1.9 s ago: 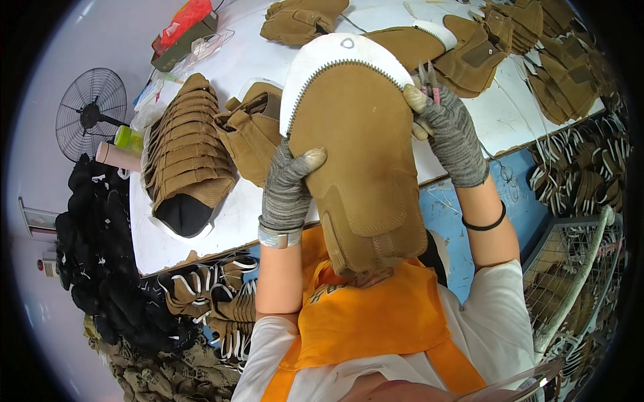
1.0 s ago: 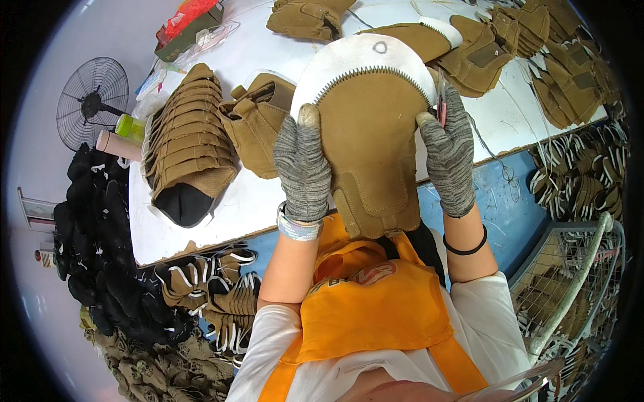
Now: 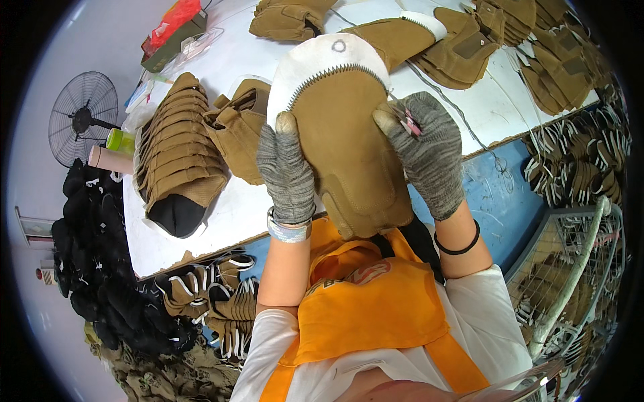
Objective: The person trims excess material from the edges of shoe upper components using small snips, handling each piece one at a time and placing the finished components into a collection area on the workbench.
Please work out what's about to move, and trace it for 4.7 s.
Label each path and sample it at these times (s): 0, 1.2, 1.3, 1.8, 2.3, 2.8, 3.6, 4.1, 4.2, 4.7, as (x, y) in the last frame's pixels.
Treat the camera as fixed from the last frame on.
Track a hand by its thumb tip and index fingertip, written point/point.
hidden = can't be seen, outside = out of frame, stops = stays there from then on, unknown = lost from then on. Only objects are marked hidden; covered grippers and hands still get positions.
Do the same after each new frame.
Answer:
tan boot upper with white toe trim: (342, 131) (348, 131) (345, 128) (330, 121) (335, 124) (343, 113) (358, 121) (362, 123) (363, 121) (368, 116)
small pink-handled snips: (406, 119) (438, 111) (440, 113) (424, 148) (396, 132) (384, 158) (402, 155) (410, 167) (440, 151) (405, 167)
left hand: (286, 116)/(302, 109) (319, 162)/(331, 127) (318, 159)/(325, 121) (332, 166)/(325, 134) (334, 156)/(335, 127) (348, 138)/(336, 122) (350, 137)/(373, 134) (359, 138)/(385, 138) (361, 135)/(387, 135) (370, 135)/(386, 132)
right hand: (383, 120)/(397, 113) (398, 106)/(403, 99) (394, 113)/(403, 101) (396, 139)/(405, 125) (386, 136)/(391, 126) (386, 176)/(390, 144) (406, 170)/(405, 145) (410, 157)/(409, 146) (418, 148)/(417, 139) (414, 163)/(409, 148)

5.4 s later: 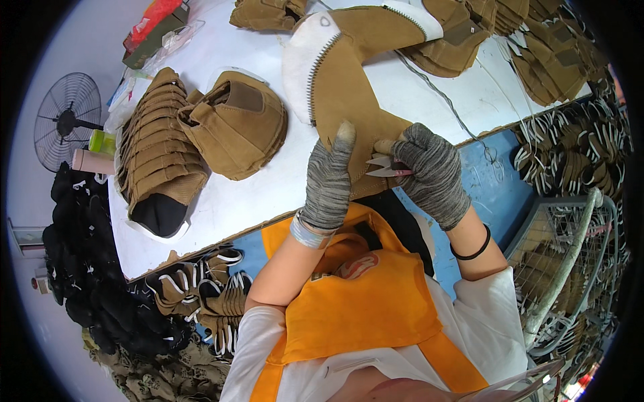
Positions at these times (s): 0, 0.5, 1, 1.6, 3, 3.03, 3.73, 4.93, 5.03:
tan boot upper with white toe trim: (347, 109) (348, 108) (337, 110) (334, 111) (328, 116) (328, 116) (327, 115) (310, 126) (315, 117)
small pink-handled snips: (388, 168) (380, 193) (388, 154) (380, 152) (386, 151) (385, 151) (374, 148) (384, 167) (369, 175)
left hand: (347, 127)/(363, 122) (346, 128)/(362, 126) (324, 125)/(350, 123) (322, 128)/(350, 126) (317, 132)/(345, 127) (319, 132)/(347, 127) (320, 132)/(341, 126) (302, 139)/(305, 123) (314, 141)/(309, 124)
right hand: (395, 168)/(390, 149) (382, 196)/(380, 172) (384, 165)/(396, 145) (377, 159)/(389, 145) (381, 156)/(388, 142) (379, 157)/(387, 143) (379, 150)/(377, 142) (379, 170)/(381, 146) (373, 176)/(366, 150)

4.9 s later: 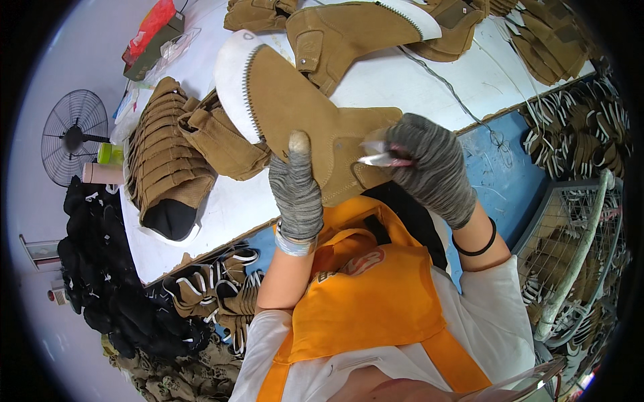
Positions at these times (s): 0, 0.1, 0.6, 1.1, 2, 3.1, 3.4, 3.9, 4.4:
tan boot upper with white toe trim: (307, 121) (312, 111) (327, 104) (322, 105) (313, 123) (309, 112) (317, 114) (316, 111) (322, 108)
small pink-handled snips: (385, 157) (371, 166) (362, 157) (384, 154) hidden (428, 110) (422, 113) (402, 133) (384, 151)
left hand: (299, 134)/(304, 118) (311, 136)/(307, 118) (335, 132)/(332, 124) (318, 124)/(318, 110) (262, 146)/(273, 123) (305, 137)/(290, 114) (310, 131)/(296, 110) (306, 126)/(301, 111) (331, 138)/(318, 117)
right hand: (380, 160)/(381, 136) (375, 167)/(365, 141) (361, 167)/(365, 146) (374, 157)/(380, 143) (420, 123)/(402, 129) (419, 122)/(398, 106) (414, 124)/(390, 115) (427, 132)/(424, 107) (389, 144)/(380, 131)

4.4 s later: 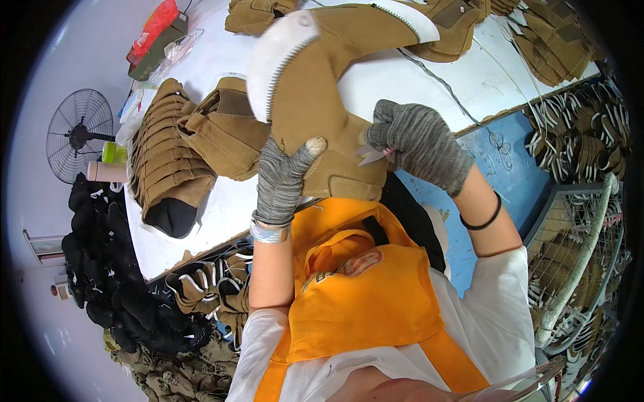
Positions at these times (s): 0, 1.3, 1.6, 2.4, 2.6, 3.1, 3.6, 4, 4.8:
tan boot upper with white toe trim: (314, 113) (332, 120) (330, 120) (339, 115) (340, 116) (338, 115) (328, 123) (320, 131) (320, 134)
small pink-handled snips: (376, 154) (416, 140) (386, 139) (367, 135) (366, 133) (387, 140) (406, 146) (397, 167) (370, 138)
left hand: (322, 142)/(311, 121) (363, 176)/(363, 136) (359, 169)/(359, 141) (357, 155)/(356, 126) (359, 153)/(361, 124) (356, 156)/(356, 124) (355, 194)/(354, 137) (354, 203)/(343, 152) (354, 204)/(338, 150)
right hand: (382, 147)/(372, 134) (396, 147)/(386, 140) (392, 147)/(378, 110) (377, 139)/(376, 120) (390, 144)/(361, 119) (380, 130)/(358, 105) (391, 162)/(388, 136) (383, 188)/(378, 153) (376, 146)/(374, 128)

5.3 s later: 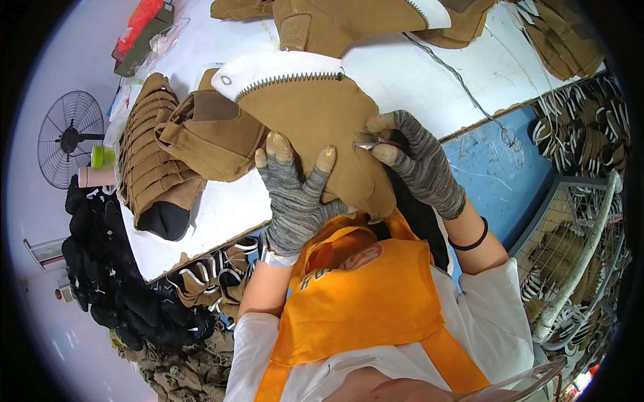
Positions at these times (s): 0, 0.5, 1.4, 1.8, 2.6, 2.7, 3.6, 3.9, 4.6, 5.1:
tan boot upper with white toe trim: (320, 129) (321, 124) (327, 124) (326, 126) (324, 124) (326, 124) (323, 124) (318, 125) (323, 124) (318, 87)
small pink-handled snips: (376, 144) (376, 150) (390, 148) (374, 142) (370, 150) (370, 151) (368, 158) (398, 144) (388, 84) (427, 54)
left hand: (352, 202)/(333, 149) (355, 205)/(333, 145) (350, 205)/(328, 136) (351, 204)/(331, 135) (350, 202)/(324, 136) (350, 203)/(325, 133) (349, 200)/(321, 136) (351, 201)/(311, 136) (356, 202)/(295, 142) (240, 154)/(296, 115)
right hand: (378, 151)/(375, 130) (379, 147)/(368, 134) (390, 150)/(382, 133) (377, 150)/(374, 134) (379, 153)/(374, 137) (380, 156)/(374, 140) (377, 159)/(365, 148) (404, 158)/(386, 133) (366, 102)/(369, 104) (425, 52)/(408, 66)

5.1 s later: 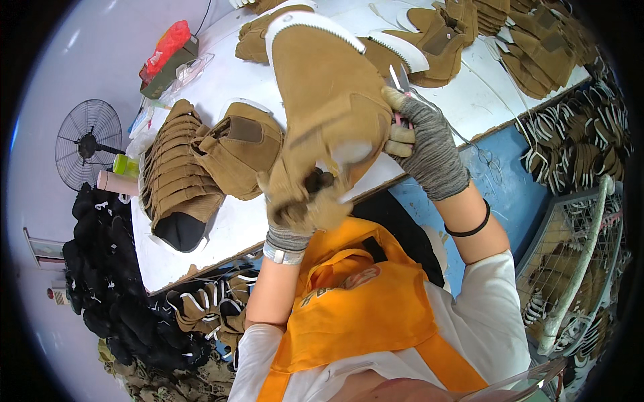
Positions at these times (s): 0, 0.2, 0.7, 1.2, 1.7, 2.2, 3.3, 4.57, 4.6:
tan boot upper with white toe trim: (324, 121) (312, 116) (334, 107) (310, 118) (310, 117) (373, 119) (329, 178) (309, 192) (307, 192)
small pink-handled snips: (401, 92) (399, 96) (414, 101) (415, 110) (413, 112) (415, 166) (402, 185) (395, 173) (392, 171)
left hand: (261, 170)/(306, 144) (290, 163)/(302, 136) (262, 148)/(298, 122) (242, 160)/(269, 124) (243, 158)/(276, 121) (334, 149)/(389, 122) (264, 361)/(311, 342) (362, 242)/(318, 141) (361, 238)/(315, 138)
right hand: (398, 91)/(388, 103) (387, 98)/(384, 109) (409, 107)/(391, 106) (390, 113)/(382, 119) (398, 122)/(386, 117) (422, 152)/(403, 136) (373, 192)/(359, 164) (362, 197)/(352, 158) (358, 192)/(349, 155)

